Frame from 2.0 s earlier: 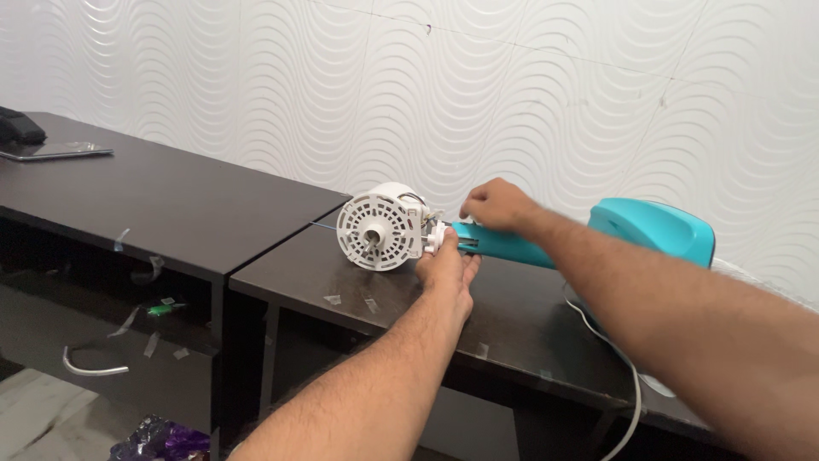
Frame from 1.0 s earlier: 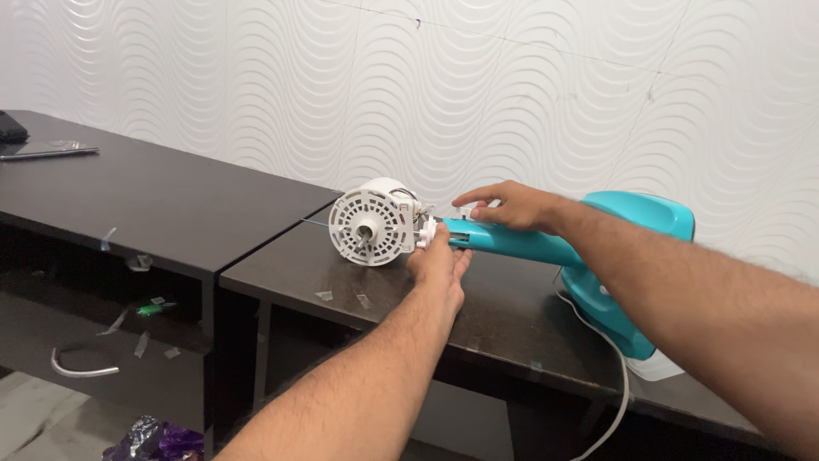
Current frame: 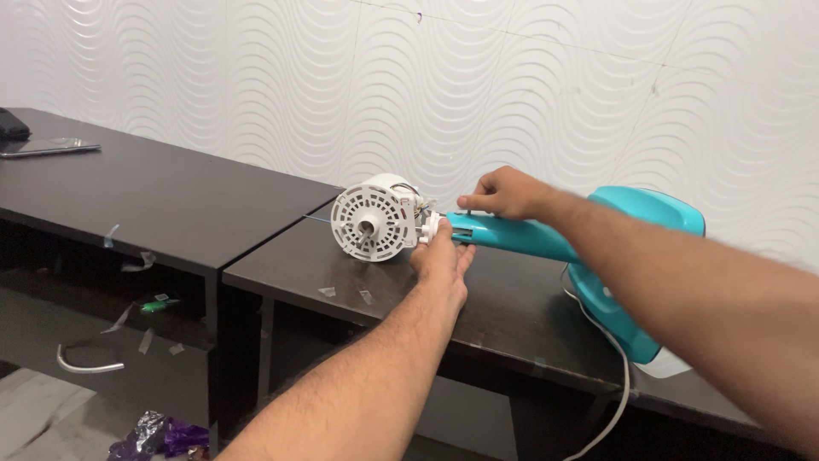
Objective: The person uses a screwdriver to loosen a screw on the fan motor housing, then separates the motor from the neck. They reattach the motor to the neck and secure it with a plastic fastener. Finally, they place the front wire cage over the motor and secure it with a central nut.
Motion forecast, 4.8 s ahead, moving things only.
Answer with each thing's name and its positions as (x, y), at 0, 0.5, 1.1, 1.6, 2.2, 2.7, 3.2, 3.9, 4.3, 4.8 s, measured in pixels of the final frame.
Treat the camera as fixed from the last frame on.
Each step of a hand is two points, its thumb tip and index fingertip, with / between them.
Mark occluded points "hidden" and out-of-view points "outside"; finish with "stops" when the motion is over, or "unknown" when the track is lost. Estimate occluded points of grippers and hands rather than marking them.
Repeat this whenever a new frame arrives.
left hand: (444, 221)/(442, 226) (444, 220)/(442, 227) (444, 222)/(441, 226) (444, 221)/(442, 227) (443, 223)/(440, 227) (444, 221)/(441, 227) (443, 221)/(442, 227) (442, 221)/(439, 225) (418, 208)/(426, 225) (434, 209)/(424, 223)
right hand: (462, 204)/(477, 211) (477, 211)/(455, 203) (456, 205)/(469, 203) (465, 193)/(487, 212) (459, 203)/(459, 195) (459, 205)/(470, 207) (453, 206)/(478, 207) (463, 198)/(482, 207) (506, 204)/(509, 201) (494, 247)/(490, 214)

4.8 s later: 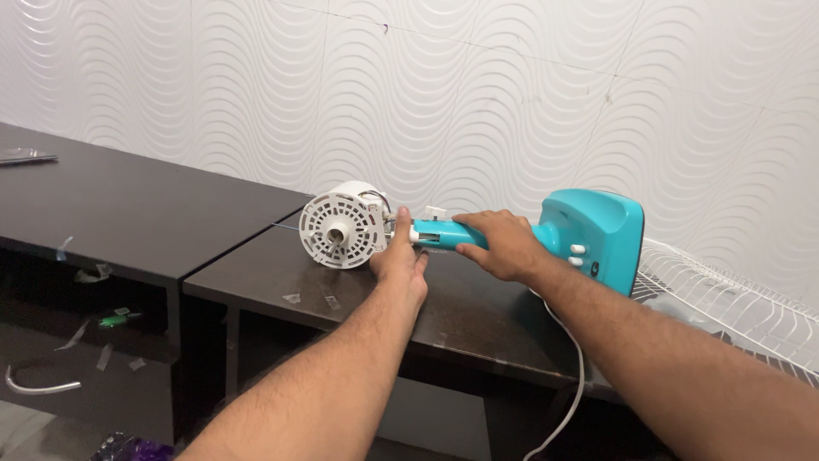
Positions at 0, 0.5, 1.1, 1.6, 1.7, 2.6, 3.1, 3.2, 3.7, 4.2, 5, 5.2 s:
left hand: (402, 215)/(394, 229) (396, 208)/(392, 225) (434, 237)/(429, 228) (357, 279)/(327, 173) (349, 274)/(329, 181) (363, 165)/(348, 150) (377, 175)/(338, 139) (376, 193)/(324, 135) (379, 199)/(312, 135) (474, 226)/(475, 211) (485, 274)/(482, 273) (486, 275)/(483, 275)
right hand: (459, 250)/(455, 219) (461, 263)/(455, 217) (466, 257)/(468, 221) (447, 260)/(453, 214) (449, 255)/(450, 218) (461, 246)/(452, 215) (456, 254)/(464, 211) (454, 250)/(465, 204) (463, 230)/(471, 201) (471, 256)/(475, 231) (671, 225)/(731, 206) (642, 289)/(690, 250)

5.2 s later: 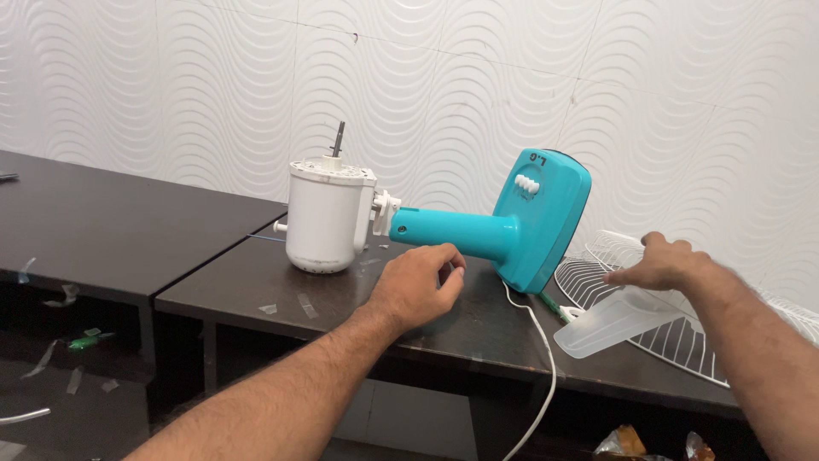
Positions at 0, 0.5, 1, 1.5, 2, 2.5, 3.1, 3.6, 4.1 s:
white wire rear fan guard: (697, 284) (707, 284) (694, 284) (708, 310) (686, 291) (697, 275) (716, 252) (707, 297) (681, 296)
translucent plastic fan blade: (636, 311) (636, 311) (636, 311) (636, 311) (636, 311) (636, 311) (636, 311) (636, 311) (519, 411)
left hand: (458, 274)/(456, 275) (458, 274)/(456, 273) (457, 275)/(455, 272) (667, 283)/(636, 237) (667, 272)/(626, 257) (686, 275)/(635, 241) (689, 263)/(640, 220) (679, 350)/(649, 296) outside
right hand: (610, 281)/(653, 242) (617, 287)/(633, 248) (633, 262)/(654, 242) (812, 320)/outside (786, 313)/outside outside outside outside outside

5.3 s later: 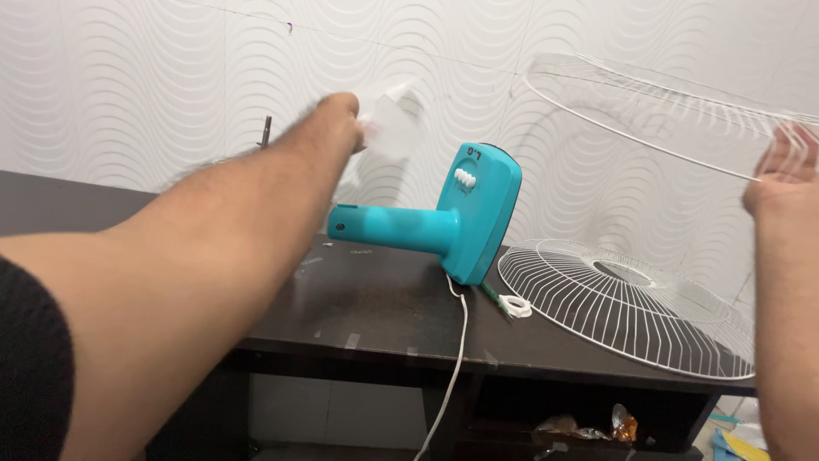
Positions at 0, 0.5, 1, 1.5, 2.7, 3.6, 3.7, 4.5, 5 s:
white wire rear fan guard: (678, 109) (653, 94) (612, 88) (414, 36) (256, 164) (251, 174) (251, 174) (243, 179) (236, 154)
translucent plastic fan blade: (381, 118) (367, 114) (382, 202) (319, 263) stops
left hand: (376, 113)/(369, 126) (366, 131)/(350, 145) (390, 163)/(383, 187) outside (32, 125)/(64, 147) (276, 230)/(229, 168) (278, 231)/(235, 172) (277, 228)/(235, 172) (279, 230)/(218, 175)
right hand: outside/(779, 137) outside/(781, 138) (798, 119)/(752, 113) (609, 34)/(577, 40) (416, 187)/(392, 189) (428, 175)/(414, 181) (425, 175)/(407, 176) (405, 187)/(396, 187) (413, 177)/(400, 177)

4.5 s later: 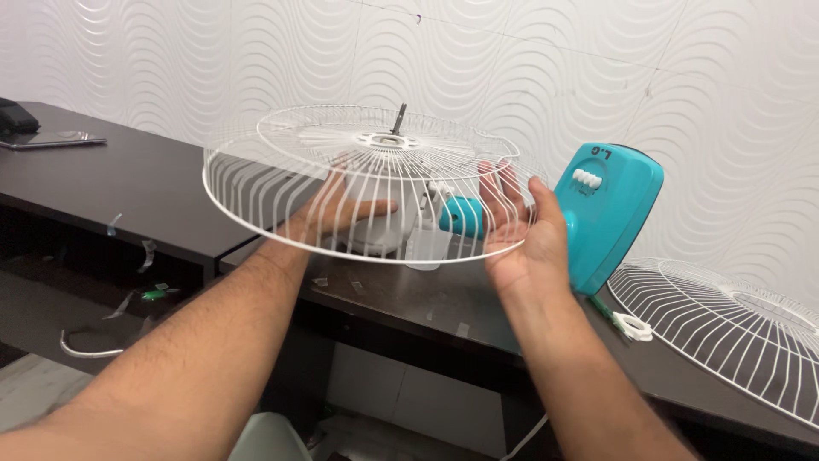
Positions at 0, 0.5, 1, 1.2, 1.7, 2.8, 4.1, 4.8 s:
white wire rear fan guard: (376, 159) (374, 135) (374, 144) (370, 154) (374, 154) (379, 161) outside (374, 140)
left hand: (395, 208)/(361, 152) (396, 211)/(345, 154) (398, 210)/(341, 153) (399, 211)/(349, 151) (397, 212)/(348, 150) (398, 215)/(350, 152) (396, 208)/(350, 152) (398, 212)/(356, 154)
right hand: (533, 180)/(520, 180) (545, 171)/(529, 170) (531, 177)/(510, 175) (520, 189)/(506, 199) (515, 188)/(499, 197) (515, 172)/(488, 168) (549, 23)/(534, 2) (457, 199)/(438, 184)

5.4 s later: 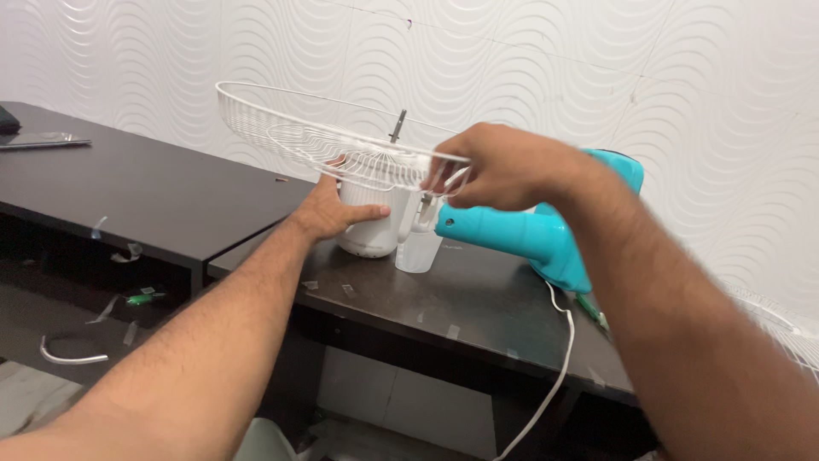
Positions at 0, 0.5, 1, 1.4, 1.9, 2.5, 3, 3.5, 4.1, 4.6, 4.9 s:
white wire rear fan guard: (358, 143) (349, 144) (343, 136) (377, 153) (375, 152) (373, 137) (371, 154) (376, 153) (364, 147) stops
right hand: (446, 204)/(435, 186) (439, 214)/(438, 185) (384, 209)/(394, 189) (523, 209)/(515, 167) (492, 209)/(522, 193) (479, 173)/(520, 184) (454, 201)/(506, 191) (478, 210)/(517, 195) (396, 200)/(441, 177) (429, 154)/(446, 127) (409, 218)/(410, 172)

